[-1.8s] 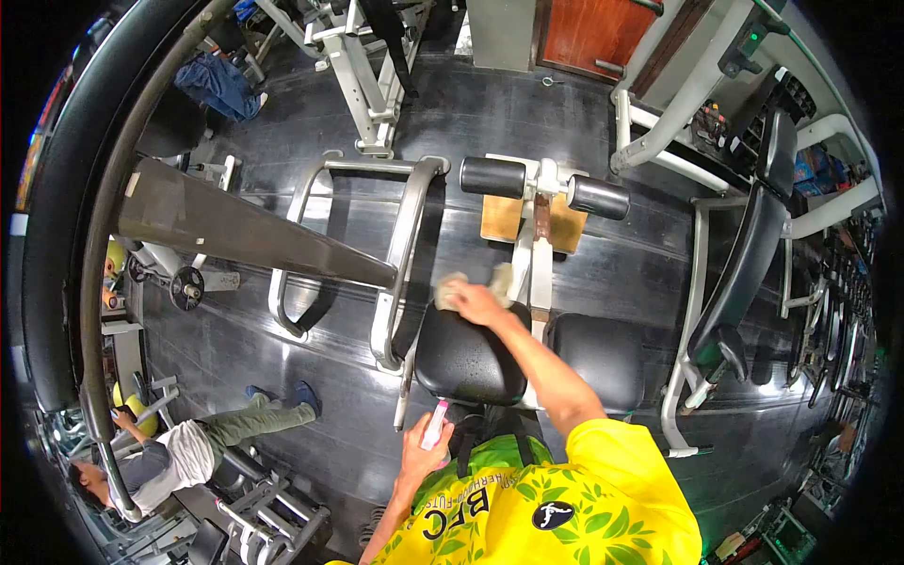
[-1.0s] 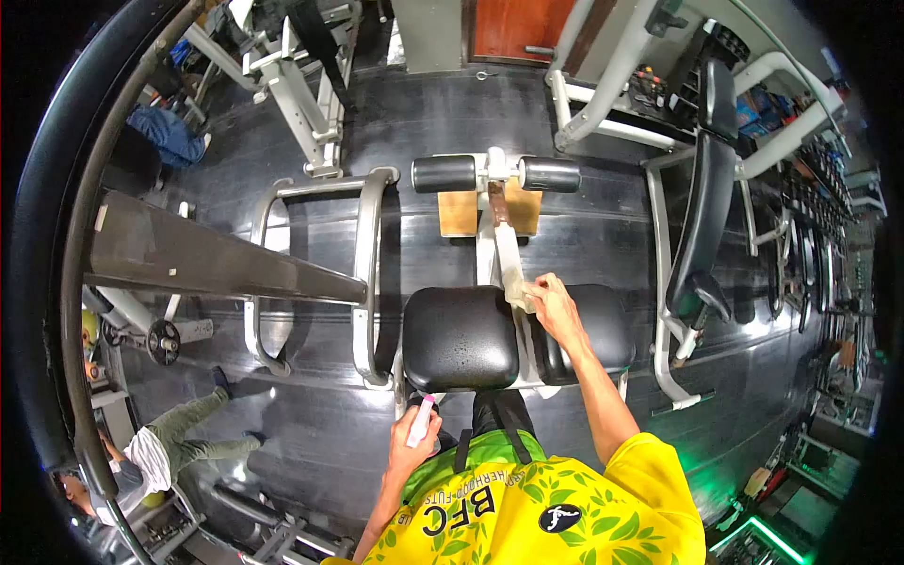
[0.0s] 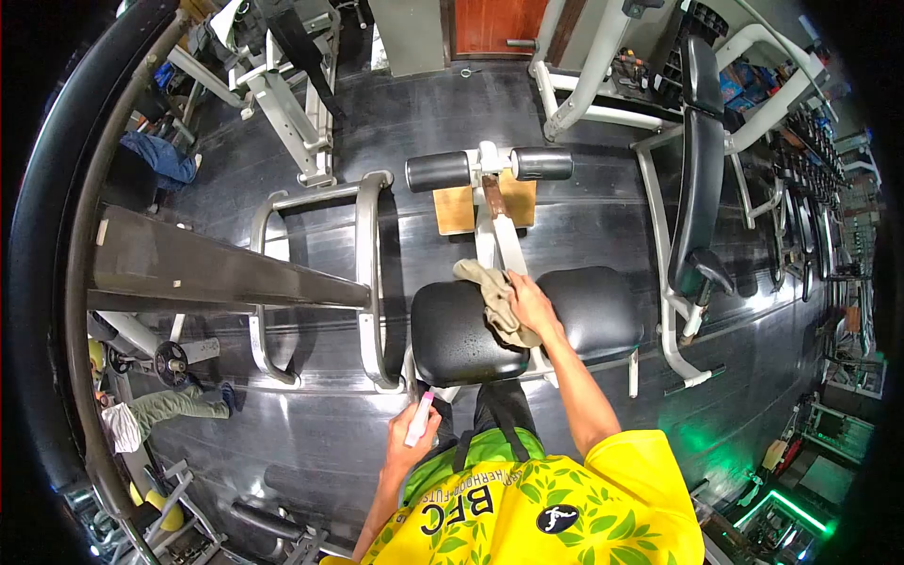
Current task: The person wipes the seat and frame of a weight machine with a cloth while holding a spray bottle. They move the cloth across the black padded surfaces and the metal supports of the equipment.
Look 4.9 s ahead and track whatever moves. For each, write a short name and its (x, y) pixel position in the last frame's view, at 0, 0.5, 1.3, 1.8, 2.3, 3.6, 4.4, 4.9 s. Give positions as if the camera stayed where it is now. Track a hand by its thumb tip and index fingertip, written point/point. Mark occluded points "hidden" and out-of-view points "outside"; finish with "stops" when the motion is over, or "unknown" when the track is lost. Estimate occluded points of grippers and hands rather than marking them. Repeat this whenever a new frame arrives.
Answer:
beige cleaning cloth: (497, 301) (480, 289) (491, 282) (417, 296) (541, 322) (486, 278) (502, 289) (449, 302)
left hand: (434, 416)/(430, 413) (442, 408)/(437, 403) (438, 416)/(433, 414) (441, 414)/(437, 410) (425, 418)/(420, 414) (434, 423)/(428, 418) (438, 430)/(425, 406) (444, 418)/(438, 395)
right hand: (509, 292)/(511, 274) (471, 281)/(469, 279) (502, 287)/(491, 280) (440, 286)/(439, 286) (539, 326)/(548, 303) (495, 296)/(486, 281) (516, 301)/(504, 288) (470, 309)/(455, 302)

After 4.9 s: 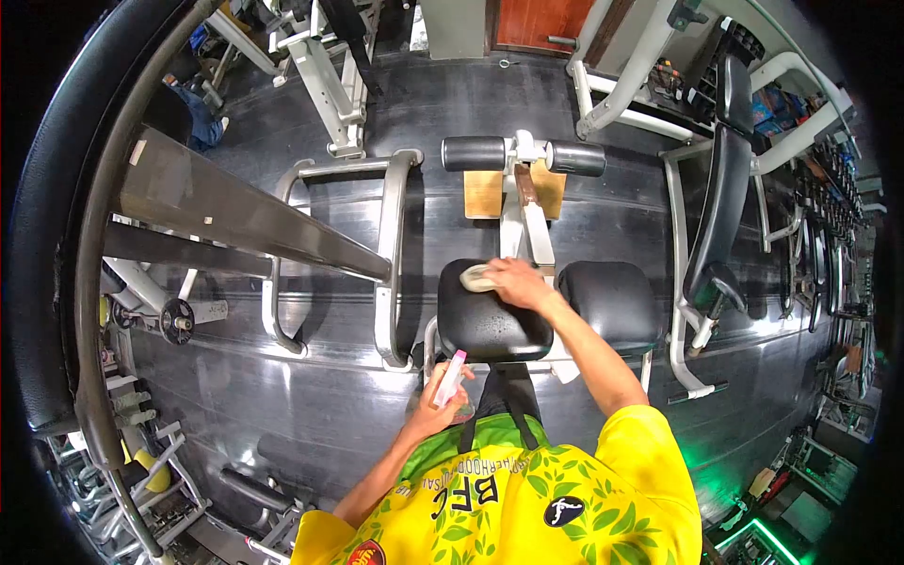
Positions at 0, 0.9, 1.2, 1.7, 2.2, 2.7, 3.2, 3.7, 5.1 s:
beige cleaning cloth: (479, 278) (514, 278) (458, 296) (454, 304) (522, 299) (498, 323) (443, 323) (523, 330) (463, 322)
spray bottle with pink nozzle: (451, 380) (429, 399) (438, 394) (429, 398) (427, 398) (425, 397) (413, 397) (418, 391) (449, 396)
left hand: (466, 392)/(462, 368) (448, 399)/(444, 389) (458, 396)/(455, 386) (451, 397)/(447, 388) (448, 397)/(444, 389) (447, 396)/(443, 387) (434, 399)/(429, 390) (441, 390)/(436, 382) (468, 392)/(464, 383)
right hand: (499, 287)/(485, 279) (526, 290)/(518, 276) (466, 314)/(454, 300) (459, 322)/(450, 310) (535, 314)/(526, 301) (517, 338)/(501, 327) (446, 345)/(435, 334) (541, 346)/(527, 339) (480, 329)/(460, 325)

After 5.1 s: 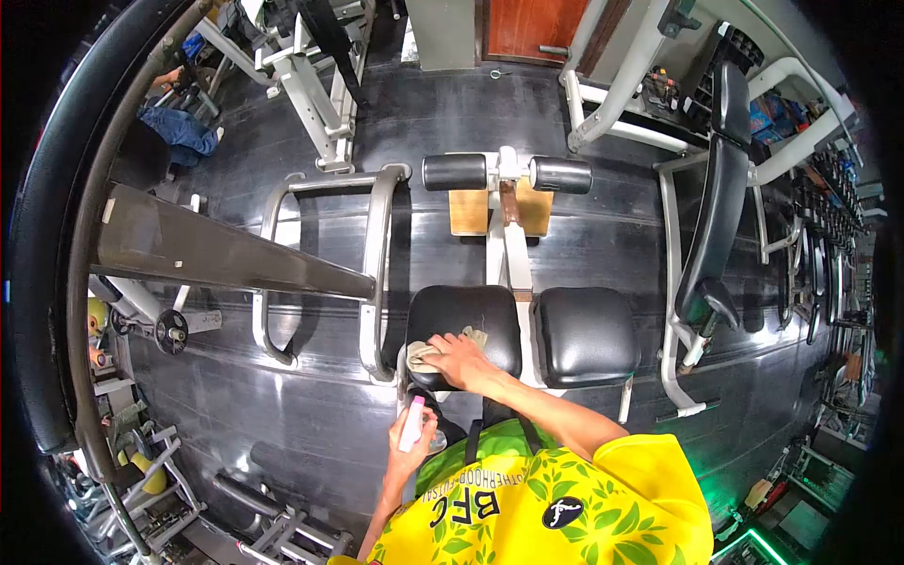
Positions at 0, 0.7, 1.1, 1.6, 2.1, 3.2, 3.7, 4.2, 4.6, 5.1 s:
beige cleaning cloth: (429, 352) (416, 283) (407, 338) (489, 378) (507, 281) (403, 304) (425, 288) (424, 337) (447, 375) (520, 380)
spray bottle with pink nozzle: (412, 425) (399, 427) (381, 426) (380, 427) (404, 433) (399, 442) (393, 456) (372, 477) (376, 479) (380, 477)
left hand: (432, 422)/(427, 413) (419, 421)/(413, 412) (401, 423)/(396, 415) (403, 425)/(398, 418) (424, 430)/(419, 424) (416, 431)/(410, 428) (410, 446)/(406, 442) (390, 475)/(386, 468) (395, 478)/(391, 471) (399, 478)/(396, 470)
right hand: (446, 359)/(427, 355) (423, 296)/(416, 285) (409, 355)/(395, 349) (504, 390)/(491, 382) (509, 291)/(507, 278) (406, 303)/(409, 302) (398, 335)/(398, 316) (405, 378)/(404, 365) (450, 409)/(441, 396) (524, 406)/(510, 398)

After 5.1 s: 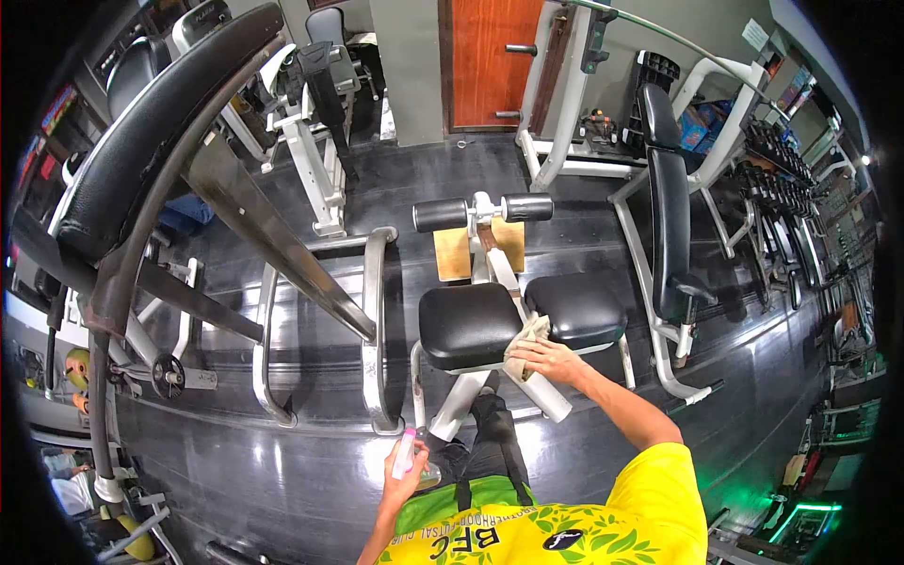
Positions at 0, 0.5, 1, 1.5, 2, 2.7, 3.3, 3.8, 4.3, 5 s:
beige cleaning cloth: (525, 343) (525, 322) (514, 293) (474, 293) (422, 308) (423, 317) (465, 345) (529, 324) (496, 286) (525, 335)
spray bottle with pink nozzle: (405, 455) (418, 431) (436, 399) (438, 382) (430, 398) (387, 404) (387, 381) (412, 370) (431, 365) (423, 369)
left hand: (426, 452)/(421, 445) (439, 427)/(435, 421) (458, 396)/(453, 392) (458, 378)/(454, 372) (449, 388)/(443, 385) (408, 398)/(403, 393) (409, 376)/(403, 370) (434, 366)/(429, 360) (451, 360)/(448, 354) (445, 369)/(441, 361)
right hand: (534, 368)/(520, 363) (524, 331)/(528, 320) (511, 295)/(513, 297) (478, 293)/(477, 300) (425, 306)/(428, 312) (409, 358)/(408, 352) (479, 378)/(456, 370) (538, 342)/(532, 343) (496, 285)/(495, 288) (529, 342)/(530, 337)

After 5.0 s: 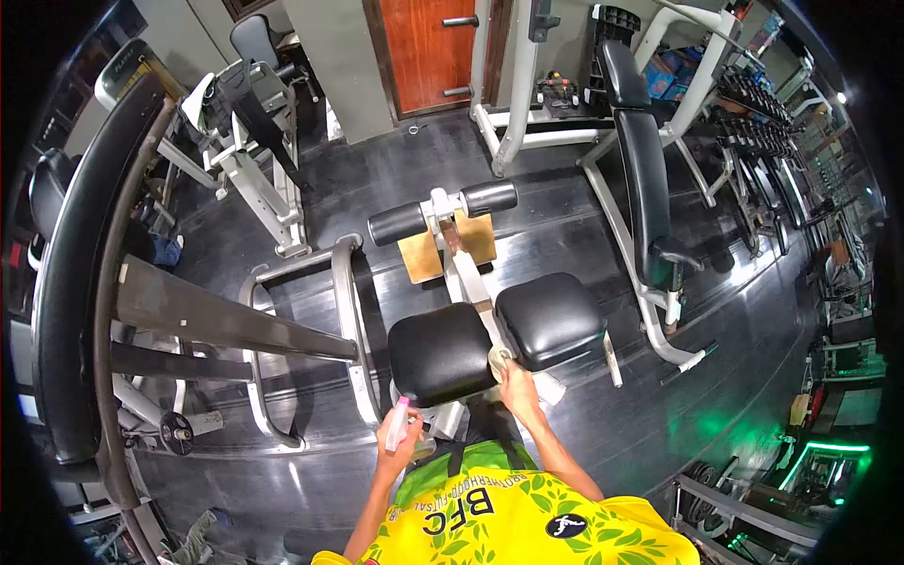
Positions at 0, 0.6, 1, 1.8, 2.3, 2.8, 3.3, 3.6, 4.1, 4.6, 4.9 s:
beige cleaning cloth: (499, 362) (420, 372) (478, 342) (442, 309) (465, 297) (395, 323) (397, 334) (397, 359) (462, 386) (484, 423) (433, 431)
spray bottle with pink nozzle: (398, 425) (364, 455) (372, 455) (389, 445) (407, 436) (403, 465) (385, 473) (368, 472) (373, 464) (380, 461) (371, 471)
left hand: (420, 421)/(415, 413) (384, 449)/(379, 443) (392, 448)/(386, 443) (407, 436)/(402, 430) (424, 425)/(420, 421) (417, 453)/(412, 451) (399, 462)/(395, 459) (385, 465)/(380, 460) (391, 460)/(386, 453) (401, 455)/(397, 451) (390, 465)/(385, 459)
right hand: (503, 370)/(504, 362) (412, 394)/(399, 385) (486, 351)/(473, 345) (460, 316)/(446, 311) (475, 299)/(468, 298) (404, 321)/(402, 321) (382, 371)/(382, 367) (396, 403)/(399, 399) (478, 412)/(468, 406) (483, 413)/(478, 407) (434, 407)/(426, 413)

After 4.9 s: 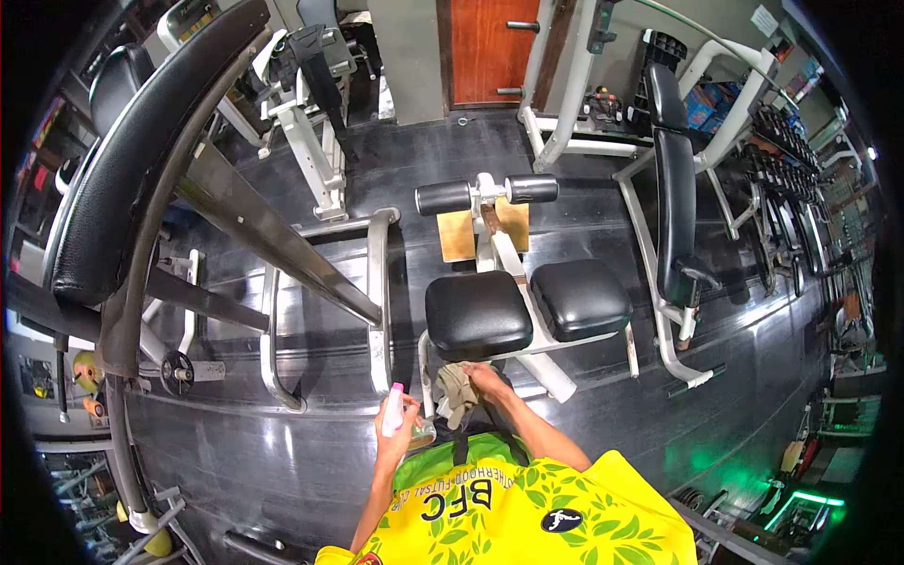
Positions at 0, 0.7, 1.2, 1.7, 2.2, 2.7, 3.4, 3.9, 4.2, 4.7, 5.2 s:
beige cleaning cloth: (455, 391) (537, 357) (489, 396) (495, 413) (511, 434) (502, 431) (413, 350) (420, 390) (450, 415) (431, 353) (425, 386)
spray bottle with pink nozzle: (394, 411) (384, 425) (385, 439) (399, 445) (406, 448) (402, 432) (376, 437) (358, 438) (353, 432) (346, 448) (350, 443)
left hand: (415, 407)/(411, 400) (406, 424)/(404, 419) (403, 444)/(399, 437) (414, 449)/(409, 444) (417, 449)/(413, 451) (414, 435)/(411, 432) (390, 441)/(390, 433) (376, 439)/(374, 432) (373, 435)/(367, 413) (364, 447)/(359, 429) (368, 444)/(366, 436)
right hand: (460, 366)/(451, 372) (551, 353)/(555, 353) (501, 388)/(502, 381) (511, 408)/(511, 397) (530, 428)/(533, 415) (512, 425)/(516, 410) (427, 369)/(417, 355) (436, 406)/(421, 396) (455, 420)/(450, 407) (432, 353)/(438, 345) (437, 412)/(424, 395)

